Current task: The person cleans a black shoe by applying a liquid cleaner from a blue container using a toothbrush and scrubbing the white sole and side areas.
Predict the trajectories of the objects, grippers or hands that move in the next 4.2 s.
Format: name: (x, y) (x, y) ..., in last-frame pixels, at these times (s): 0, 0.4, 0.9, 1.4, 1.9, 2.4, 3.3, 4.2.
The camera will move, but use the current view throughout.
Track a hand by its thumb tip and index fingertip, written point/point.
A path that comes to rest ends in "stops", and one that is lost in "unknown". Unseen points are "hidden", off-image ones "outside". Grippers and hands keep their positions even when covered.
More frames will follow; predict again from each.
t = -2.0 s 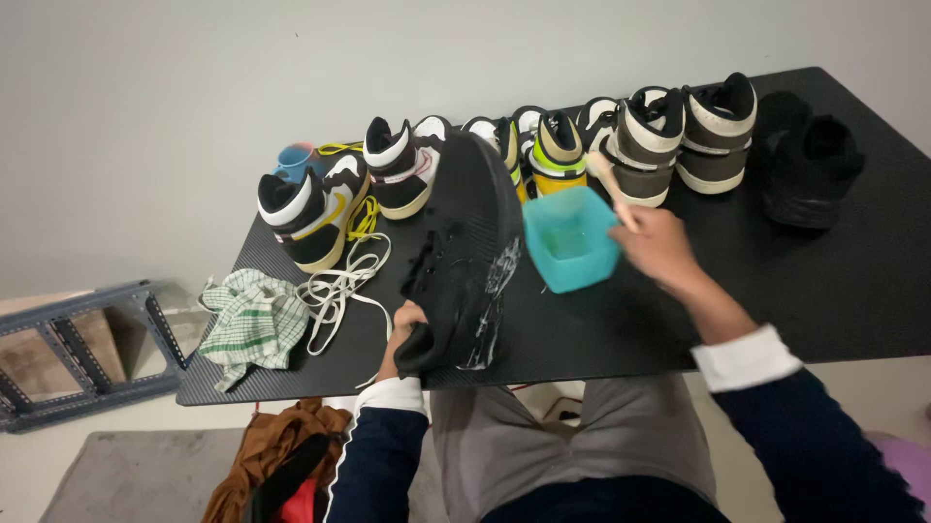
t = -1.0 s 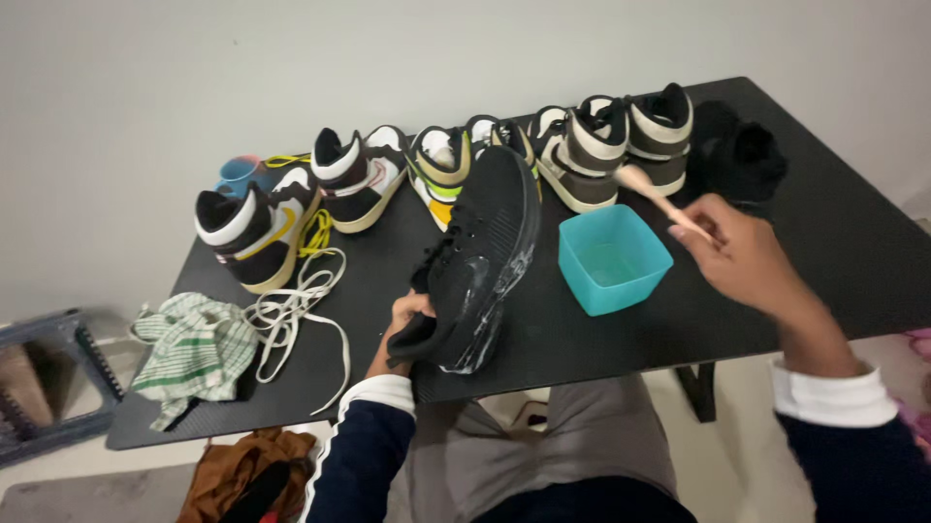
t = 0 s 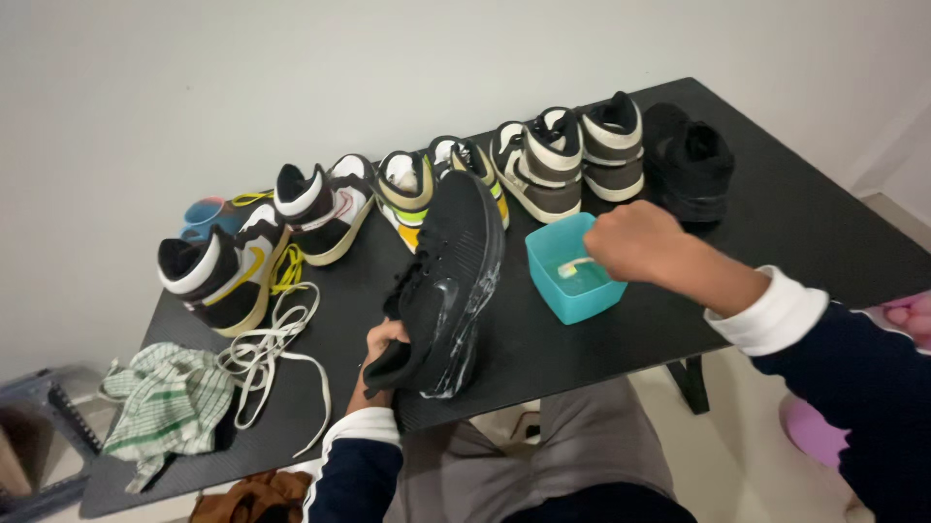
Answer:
peach toothbrush: (582, 261) (606, 238) (507, 346) (502, 365) (503, 330) (513, 343) (519, 330) (520, 344)
left hand: (429, 346)/(437, 334) (420, 325)/(416, 344) (449, 344)/(428, 345) (440, 337)/(419, 340) (449, 334)/(433, 338) (443, 333)/(435, 339) stops
right hand: (614, 260)/(625, 265) (648, 273)/(636, 264) (533, 361)/(525, 366) (534, 377)/(523, 384) (528, 366)/(516, 352) (511, 363)/(508, 371) (520, 346)/(514, 356) (521, 360)/(514, 369)

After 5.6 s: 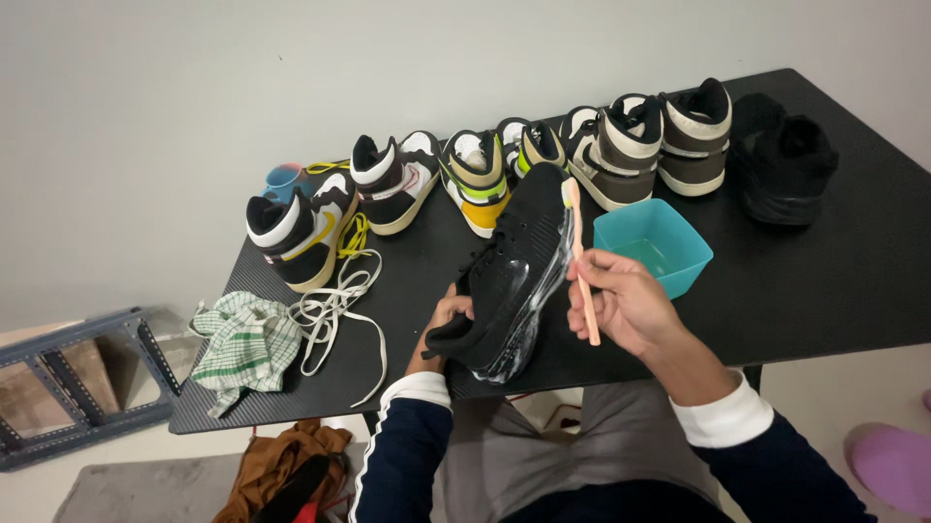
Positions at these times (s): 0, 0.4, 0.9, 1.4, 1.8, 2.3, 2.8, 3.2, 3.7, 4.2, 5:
peach toothbrush: (580, 261) (592, 263) (589, 278) (590, 307) (587, 308) (580, 309) (585, 285) (551, 380) (566, 333) (567, 337) (561, 346)
right hand: (583, 269)/(571, 280) (596, 274)/(582, 285) (590, 290)/(578, 300) (595, 320)/(583, 329) (592, 319)/(580, 329) (583, 323)/(573, 332) (585, 298)/(576, 308) (553, 392)/(553, 411) (568, 349)/(564, 363) (570, 352)/(564, 367) (562, 357)/(560, 377)

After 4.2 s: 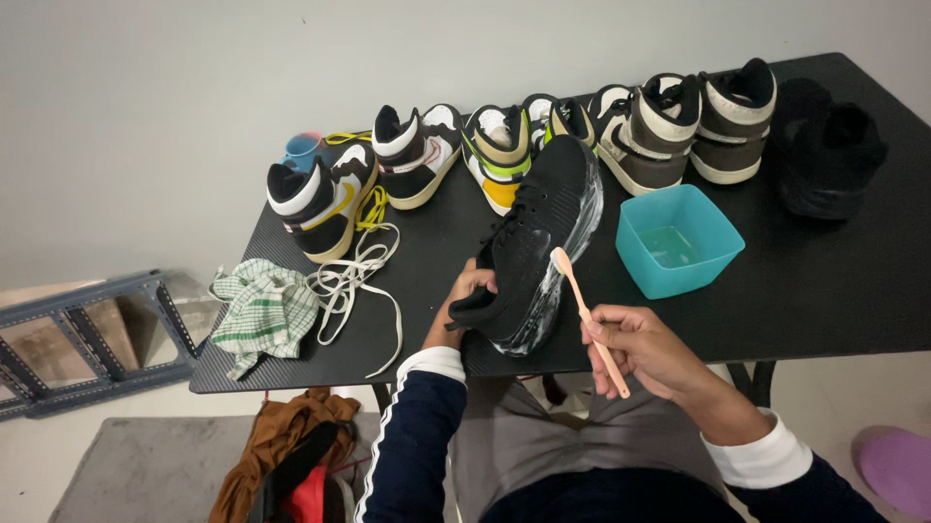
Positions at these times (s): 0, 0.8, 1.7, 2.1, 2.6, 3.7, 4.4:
peach toothbrush: (588, 320) (581, 328) (581, 340) (577, 352) (588, 328) (607, 300) (620, 284)
left hand: (524, 295)/(512, 287) (513, 286)/(501, 297) (503, 289)/(503, 287) (502, 288)/(489, 282) (508, 283)/(505, 290) (517, 289)/(493, 296) (517, 287)/(501, 290)
right hand: (590, 335)/(583, 349) (582, 339)/(579, 359) (582, 351)/(579, 372) (578, 362)/(579, 382) (601, 355)/(592, 366) (619, 315)/(610, 312) (629, 307)/(622, 302)

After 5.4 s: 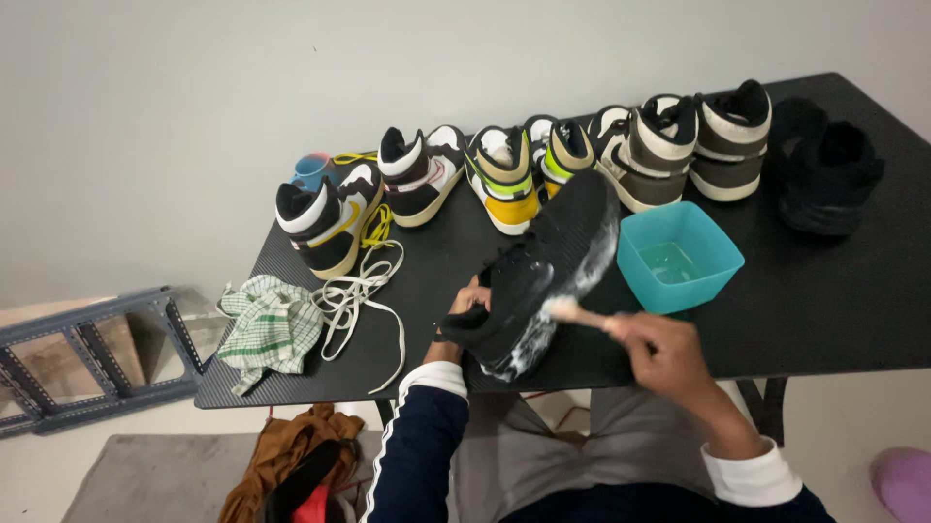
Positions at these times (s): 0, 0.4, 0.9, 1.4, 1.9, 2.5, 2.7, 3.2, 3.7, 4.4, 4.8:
peach toothbrush: (601, 321) (619, 301) (595, 320) (614, 299) (629, 286) (632, 262) (634, 266) (626, 295) (629, 251) (625, 250) (613, 322)
right hand: (618, 333)/(608, 334) (631, 320)/(623, 318) (618, 336)/(605, 336) (633, 324)/(621, 318) (638, 313)/(634, 305) (641, 293)/(623, 299) (640, 283)/(622, 294) (629, 305)/(615, 322) (634, 255)/(621, 277) (633, 256)/(619, 277) (624, 331)/(611, 351)

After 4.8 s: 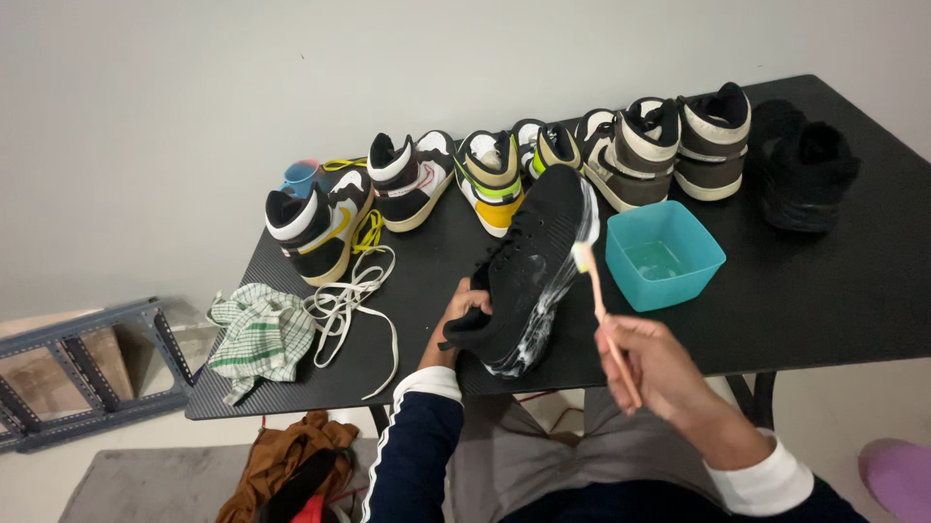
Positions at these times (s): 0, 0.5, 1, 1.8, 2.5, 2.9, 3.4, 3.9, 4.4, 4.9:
peach toothbrush: (602, 321) (576, 379) (582, 361) (593, 304) (572, 348) (572, 346) (571, 356) (583, 325) (580, 322) (570, 360)
right hand: (613, 330)/(601, 350) (578, 385)/(578, 416) (586, 383)/(583, 403) (601, 320)/(589, 335) (573, 358)/(570, 385) (575, 361)/(569, 380) (571, 367)/(566, 392) (587, 338)/(581, 360) (584, 329)/(578, 355) (571, 377)/(569, 396)

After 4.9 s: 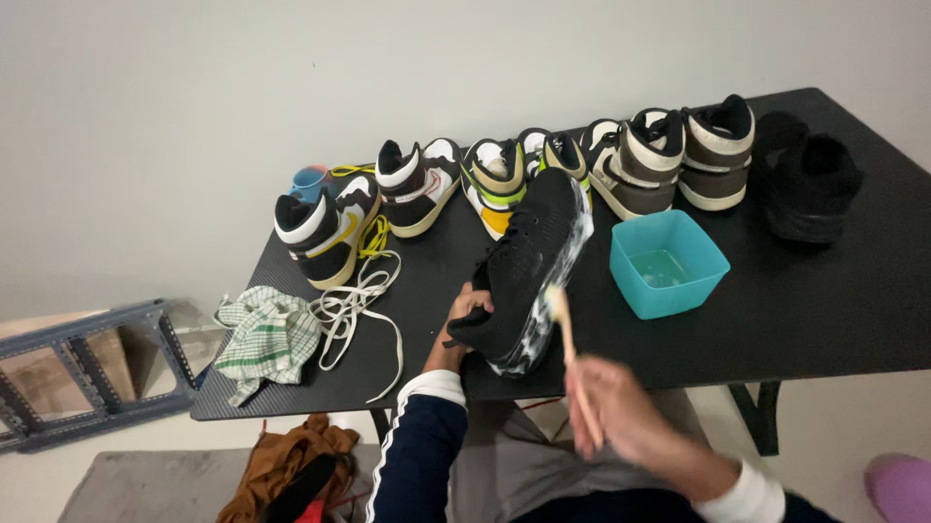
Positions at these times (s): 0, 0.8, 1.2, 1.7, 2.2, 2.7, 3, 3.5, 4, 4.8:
peach toothbrush: (572, 365) (578, 371) (590, 332) (577, 346) (572, 374) (704, 237) (676, 268) (681, 265) (683, 257) (588, 277)
left hand: (507, 307)/(502, 311) (506, 307)/(502, 314) (506, 308)/(493, 321) (501, 308)/(498, 313) (496, 313)/(495, 310) (499, 311)/(495, 314) (506, 317)/(486, 314) (480, 288)/(470, 322) (497, 297)/(489, 315) (502, 290)/(529, 286)
right hand: (573, 381)/(571, 400) (582, 381)/(578, 407) (596, 348)/(587, 369) (580, 360)/(574, 383) (574, 385)/(575, 416) (736, 249)/(734, 253) (693, 270)/(699, 268) (702, 263)/(712, 264) (708, 256)/(720, 259) (595, 299)/(581, 304)

